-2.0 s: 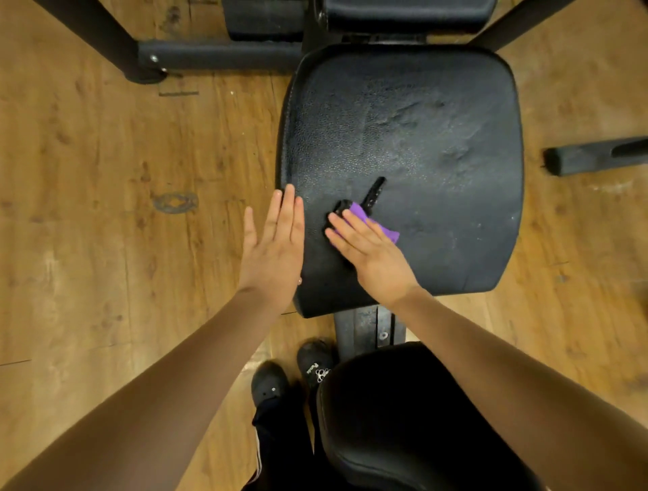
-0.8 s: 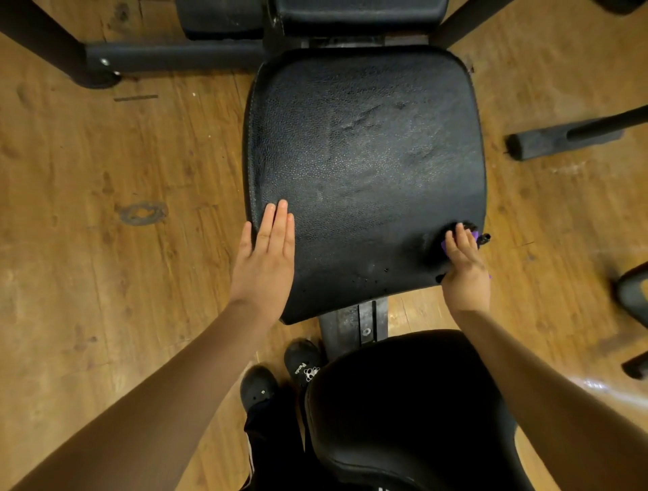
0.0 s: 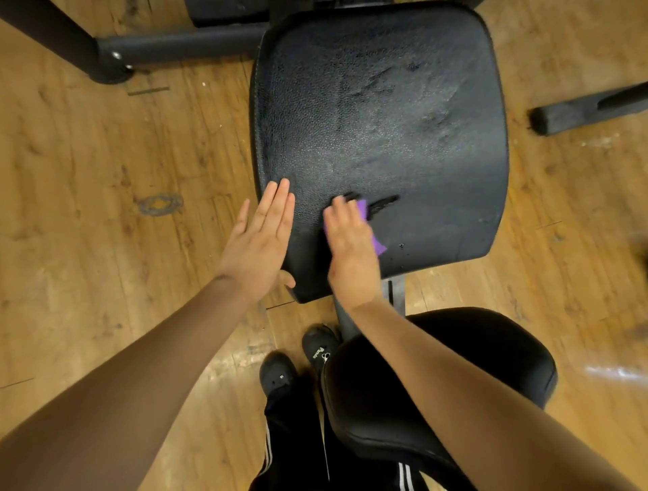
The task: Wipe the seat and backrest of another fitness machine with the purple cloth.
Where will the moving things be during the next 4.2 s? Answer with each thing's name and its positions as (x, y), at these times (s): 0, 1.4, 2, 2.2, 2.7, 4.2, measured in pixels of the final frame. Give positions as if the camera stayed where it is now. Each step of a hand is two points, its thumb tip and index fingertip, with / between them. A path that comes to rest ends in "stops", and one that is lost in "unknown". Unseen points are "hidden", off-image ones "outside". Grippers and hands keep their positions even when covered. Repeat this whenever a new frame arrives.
purple cloth with black trim: (360, 223) (505, 250) (429, 249) (327, 272) (439, 249) (495, 231)
left hand: (296, 279)/(283, 189) (309, 276)/(282, 191) (300, 280)/(285, 191) (286, 270)/(290, 188) (299, 285)/(284, 193) (340, 243)/(311, 184)
right hand: (341, 247)/(330, 211) (502, 302)/(477, 248) (439, 283)/(399, 260) (344, 299)/(310, 292) (453, 260)/(415, 255) (516, 260)/(476, 245)

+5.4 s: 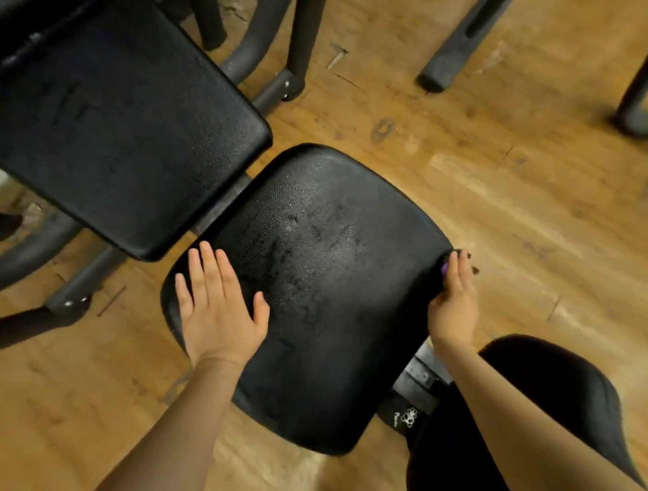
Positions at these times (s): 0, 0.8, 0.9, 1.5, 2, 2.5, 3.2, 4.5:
purple cloth with black trim: (453, 268) (292, 180) (302, 187) (441, 301) (289, 219) (430, 304) (300, 219) (335, 306)
left hand: (252, 292)/(210, 254) (251, 294)/(210, 254) (250, 293)/(211, 253) (251, 294)/(212, 252) (250, 294)/(212, 251) (252, 295)/(215, 251) (249, 297)/(213, 253) (223, 364)/(208, 258)
right hand: (448, 298)/(457, 251) (253, 198)/(252, 162) (282, 211)/(271, 178) (430, 326)/(442, 288) (271, 241)/(255, 218) (422, 335)/(426, 294) (276, 249)/(259, 218) (323, 336)/(318, 287)

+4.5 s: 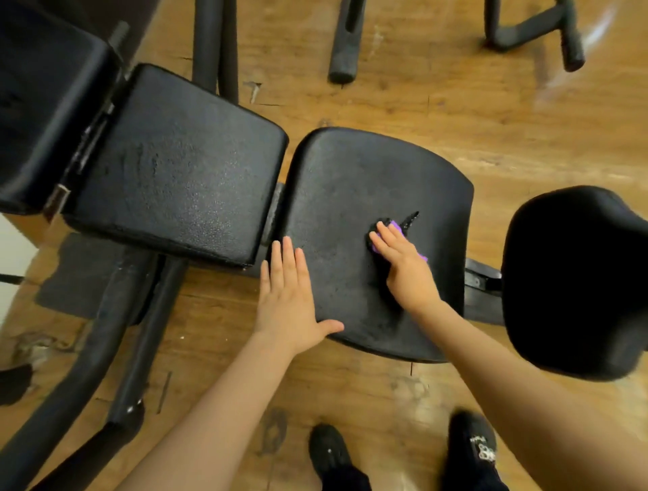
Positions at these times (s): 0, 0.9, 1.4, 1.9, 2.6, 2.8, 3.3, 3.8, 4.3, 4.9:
purple cloth with black trim: (396, 238) (357, 243) (450, 265) (355, 203) (412, 230) (339, 208) (413, 252) (395, 275) (340, 264) (375, 263)
right hand: (399, 266)/(375, 231) (356, 259)/(337, 241) (453, 284)/(448, 253) (354, 214)/(348, 186) (403, 239)/(409, 214) (330, 226)/(327, 193) (419, 273)/(403, 239) (406, 301)/(383, 273) (328, 287)/(315, 263) (393, 279)/(367, 247)

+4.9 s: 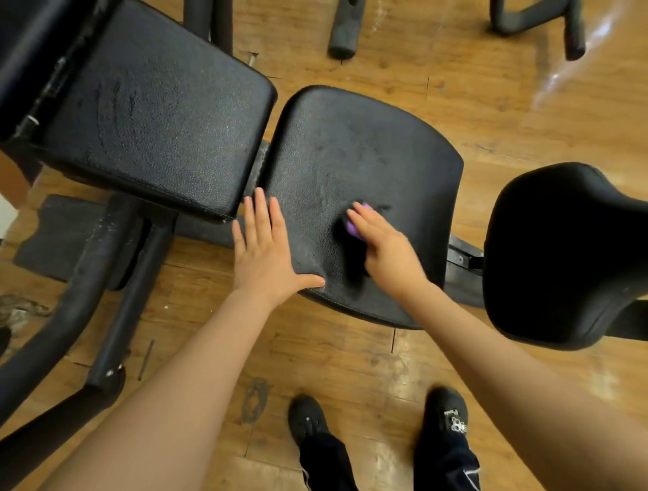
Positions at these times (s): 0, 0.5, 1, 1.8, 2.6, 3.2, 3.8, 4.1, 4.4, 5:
purple cloth with black trim: (358, 225) (376, 264) (307, 227) (333, 261) (340, 275) (385, 298) (399, 301) (426, 288) (309, 216) (349, 74)
left hand: (326, 278)/(267, 195) (317, 285)/(257, 214) (310, 286)/(256, 217) (312, 287)/(258, 218) (314, 292)/(261, 217) (315, 292)/(261, 217) (314, 291)/(262, 218) (318, 287)/(262, 217) (317, 287)/(262, 215) (329, 148)/(284, 102)
right hand: (375, 241)/(351, 209) (381, 296)/(354, 263) (305, 262)/(283, 230) (332, 292)/(309, 265) (345, 303)/(314, 280) (388, 329)/(358, 300) (400, 329)/(377, 296) (419, 315)/(419, 275) (299, 237)/(283, 221) (356, 75)/(341, 65)

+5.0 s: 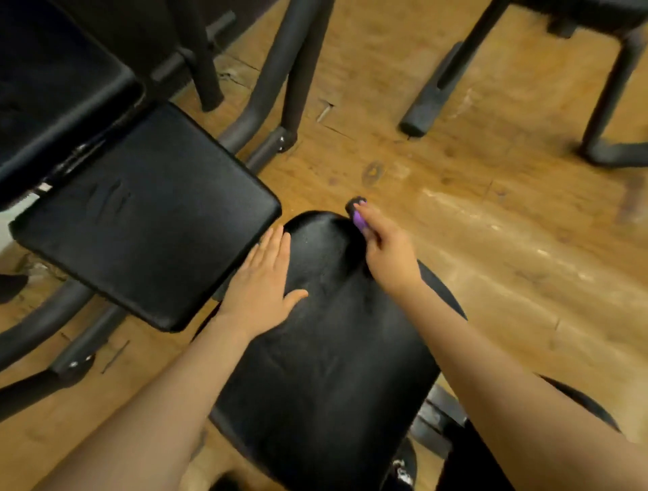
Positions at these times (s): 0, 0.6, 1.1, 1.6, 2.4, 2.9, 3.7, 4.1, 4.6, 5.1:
purple cloth with black trim: (359, 218) (385, 237) (384, 238) (372, 239) (445, 292) (379, 241) (434, 284) (458, 335) (455, 344) (410, 423)
left hand: (311, 285)/(283, 226) (301, 282)/(282, 235) (300, 282)/(282, 235) (299, 283)/(291, 239) (298, 282)/(290, 239) (298, 284)/(290, 241) (298, 283)/(292, 240) (299, 285)/(297, 242) stops
right hand: (365, 223)/(356, 206) (377, 233)/(368, 222) (378, 237)/(370, 219) (367, 238)/(359, 214) (437, 285)/(436, 260) (372, 244)/(368, 224) (437, 279)/(434, 261) (456, 334)/(474, 320) (455, 344)/(470, 331) (405, 423)/(427, 406)

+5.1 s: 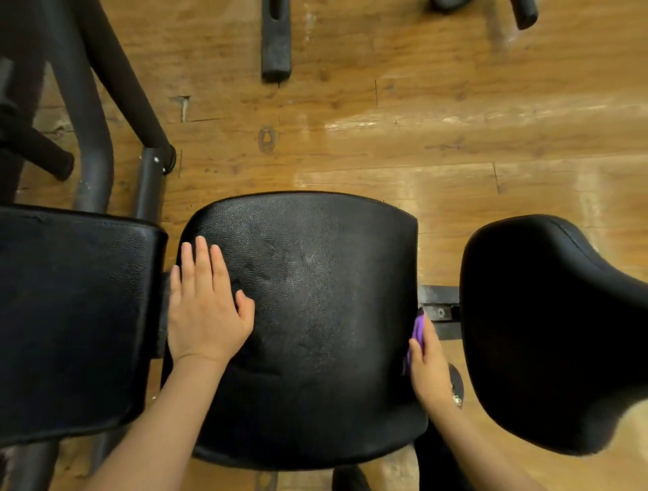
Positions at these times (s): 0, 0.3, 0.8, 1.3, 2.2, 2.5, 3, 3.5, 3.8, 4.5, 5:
purple cloth with black trim: (416, 336) (415, 253) (417, 365) (423, 402) (386, 457) (396, 452) (370, 460) (346, 449) (244, 448) (186, 453) (245, 429)
left hand: (236, 292)/(208, 251) (237, 292)/(207, 250) (255, 387)/(231, 341) (256, 410)/(235, 362) (232, 435)/(234, 386) (235, 430)/(239, 386) (265, 460)/(239, 413) (241, 447)/(172, 444) (232, 444)/(165, 465) (218, 449)/(147, 441) (125, 440)/(55, 449)
right hand: (412, 339)/(422, 312) (412, 253)/(418, 232) (416, 369)/(422, 340) (423, 404)/(427, 374) (368, 464)/(371, 446) (382, 456)/(385, 441) (365, 463)/(354, 458) (339, 452)/(326, 448) (251, 453)/(219, 452) (211, 462)/(169, 455) (278, 445)/(224, 447)

